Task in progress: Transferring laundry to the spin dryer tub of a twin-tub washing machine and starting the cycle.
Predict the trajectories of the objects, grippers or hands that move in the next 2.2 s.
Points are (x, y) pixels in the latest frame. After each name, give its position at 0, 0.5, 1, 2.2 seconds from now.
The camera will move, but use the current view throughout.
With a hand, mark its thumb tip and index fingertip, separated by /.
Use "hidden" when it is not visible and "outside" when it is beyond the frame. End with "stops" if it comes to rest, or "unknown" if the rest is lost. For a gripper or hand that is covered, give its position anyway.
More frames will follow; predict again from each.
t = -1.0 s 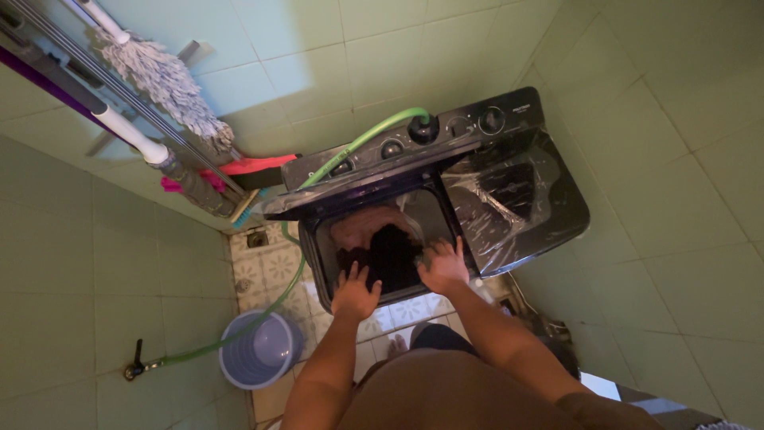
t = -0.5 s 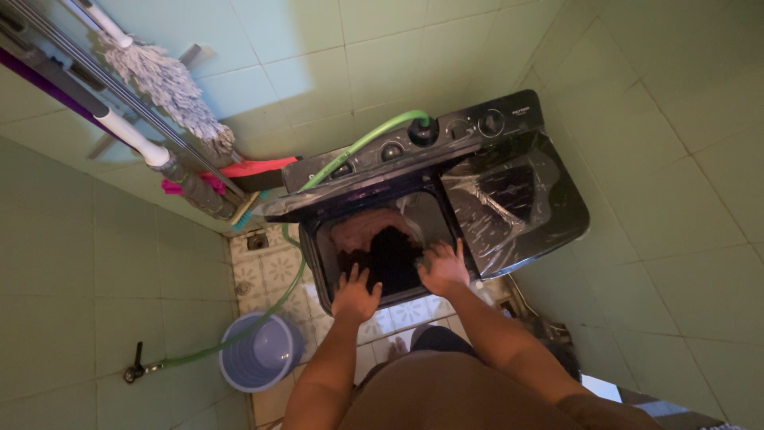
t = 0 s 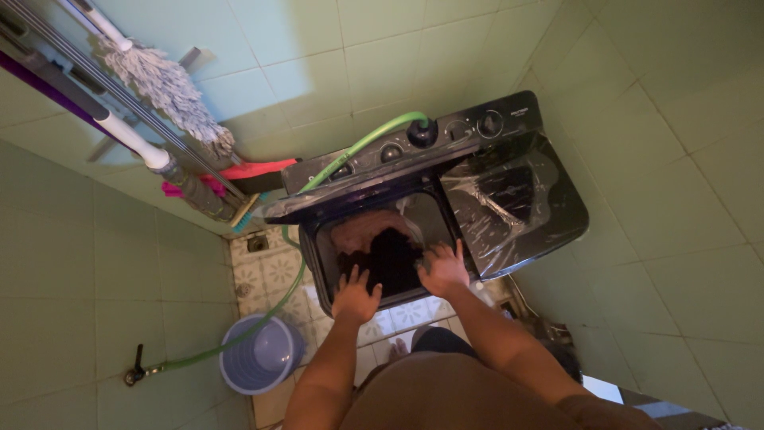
left hand: (379, 286)/(365, 269) (379, 286)/(365, 268) (380, 286)/(366, 268) (447, 245)/(423, 238)
right hand: (420, 268)/(426, 251) (421, 267)/(427, 249) (450, 256)/(449, 237) (526, 197)/(535, 175)

